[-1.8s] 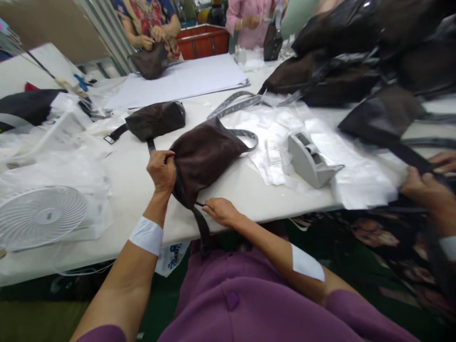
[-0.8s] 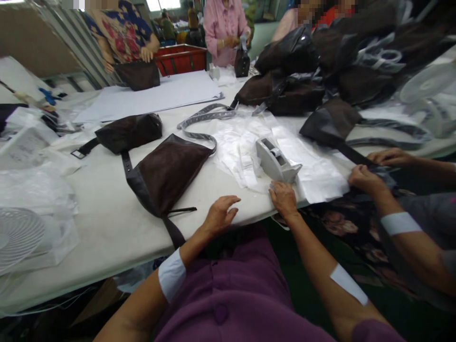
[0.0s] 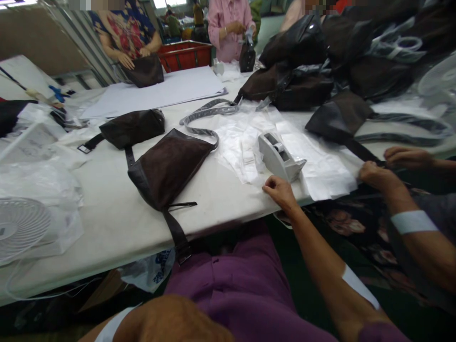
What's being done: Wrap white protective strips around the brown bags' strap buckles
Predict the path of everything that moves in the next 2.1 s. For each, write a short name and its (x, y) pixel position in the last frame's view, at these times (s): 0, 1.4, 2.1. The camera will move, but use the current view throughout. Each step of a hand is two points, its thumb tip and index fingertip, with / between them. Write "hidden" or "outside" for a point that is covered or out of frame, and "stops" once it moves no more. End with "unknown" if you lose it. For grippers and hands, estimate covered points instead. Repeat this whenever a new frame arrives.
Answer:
translucent white protective sleeve: hidden (221, 227) (214, 236)
left hand: (222, 324)/(235, 299) (224, 222)/(219, 226) (182, 204)/(179, 207)
right hand: (262, 188)/(264, 188) (228, 219)/(222, 218) (219, 215)/(216, 216)

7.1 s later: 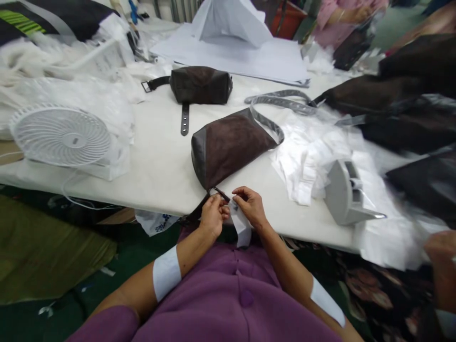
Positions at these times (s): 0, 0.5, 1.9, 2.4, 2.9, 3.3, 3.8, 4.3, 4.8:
translucent white protective sleeve: (241, 222) (221, 204) hidden hidden (235, 221) (227, 217) (222, 213) (225, 216) (221, 214)
right hand: (235, 198)/(232, 195) (217, 184)/(214, 183) unknown

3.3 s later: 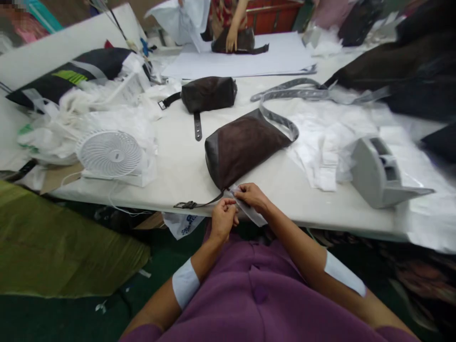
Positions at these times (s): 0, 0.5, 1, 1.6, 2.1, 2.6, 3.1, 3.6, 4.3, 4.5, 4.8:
translucent white protective sleeve: (248, 208) (243, 205) (245, 207) (241, 206) (239, 200) (241, 203) (240, 201) (238, 199) (238, 195) stops
left hand: (236, 206)/(235, 201) (232, 196)/(228, 199) (229, 188)/(226, 196) (229, 187)/(225, 194) (230, 185)/(226, 189) (230, 183)/(225, 187) (228, 181)/(226, 186) (228, 182)/(224, 184) (226, 183)/(221, 185) (225, 183)/(220, 185) (222, 189)/(219, 189)
right hand: (235, 194)/(238, 198) (233, 190)/(234, 193) (231, 187)/(234, 191) (229, 184)/(234, 189) (232, 180)/(232, 183) (228, 180)/(232, 184) (228, 180)/(231, 181) (226, 179)/(229, 180) (231, 180)/(228, 179) (225, 185)/(224, 183) (226, 186)/(225, 185)

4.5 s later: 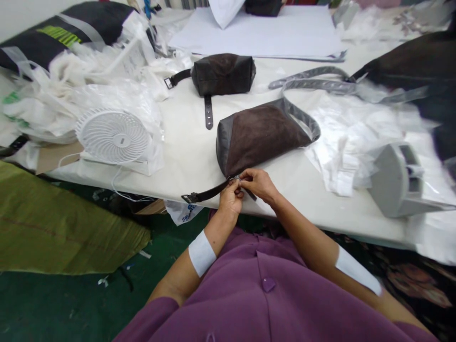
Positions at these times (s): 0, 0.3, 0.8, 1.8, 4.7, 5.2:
right hand: (240, 183)/(239, 181) (241, 183)/(239, 182) (237, 184)/(241, 180) (255, 209)/(253, 202) outside outside

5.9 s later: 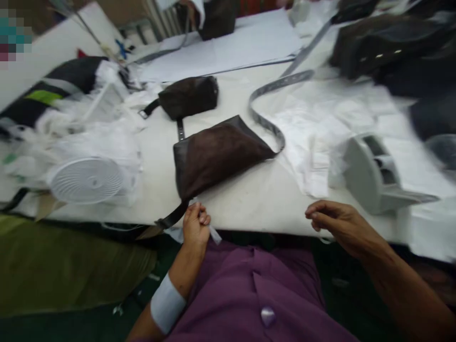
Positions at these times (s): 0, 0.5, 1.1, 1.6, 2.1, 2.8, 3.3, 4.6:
brown shoulder bag: (217, 154) (203, 164) (196, 169) (197, 169) (195, 170) (201, 168) (203, 168) (198, 172)
translucent white protective sleeve: (210, 229) (188, 234) (186, 228) (185, 226) (185, 227) (184, 228) (194, 247) (191, 253)
piece of clear tape: (308, 217) (182, 216) (180, 219) (181, 220) (179, 220) (180, 220) (189, 221) (188, 223)
left hand: (199, 202)/(195, 208) (185, 212)/(185, 217) (184, 219)/(185, 224) (184, 224)/(183, 224) (181, 227)/(180, 219) (183, 224)/(183, 221) (191, 225)/(191, 222) (185, 230)/(185, 231)
right hand: (307, 214)/(307, 213) (186, 217)/(184, 218) (186, 217)/(182, 219) (186, 217)/(182, 218) (183, 218)/(179, 219) (185, 219)/(182, 217) (194, 219)/(190, 218) (192, 222)/(196, 224)

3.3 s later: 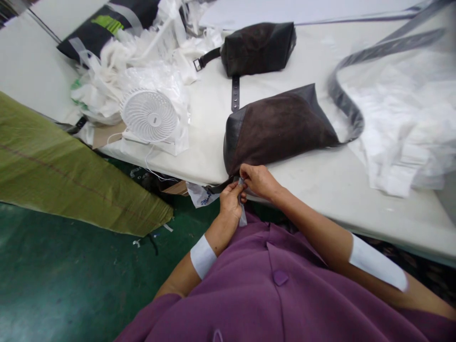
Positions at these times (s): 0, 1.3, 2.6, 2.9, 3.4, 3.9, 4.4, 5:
translucent white protective sleeve: (242, 205) (242, 209) (243, 214) (244, 216) (260, 206) (263, 208) (268, 208) (272, 209)
piece of clear tape: (242, 181) (244, 181) (243, 188) (243, 187) (246, 183) (253, 184) stops
left hand: (245, 184)/(241, 183) (243, 186)/(238, 188) (246, 190)/(243, 194) (249, 191)/(246, 194) (240, 186)/(241, 186) (244, 198)/(244, 200) (253, 184)/(263, 179) (249, 186)/(251, 189)
right hand: (247, 180)/(242, 178) (248, 182)/(249, 185) (258, 182)/(257, 184) (244, 186)/(247, 194) (248, 182)/(252, 188) (250, 187)/(253, 191) (251, 186)/(252, 191) (253, 184)/(254, 190)

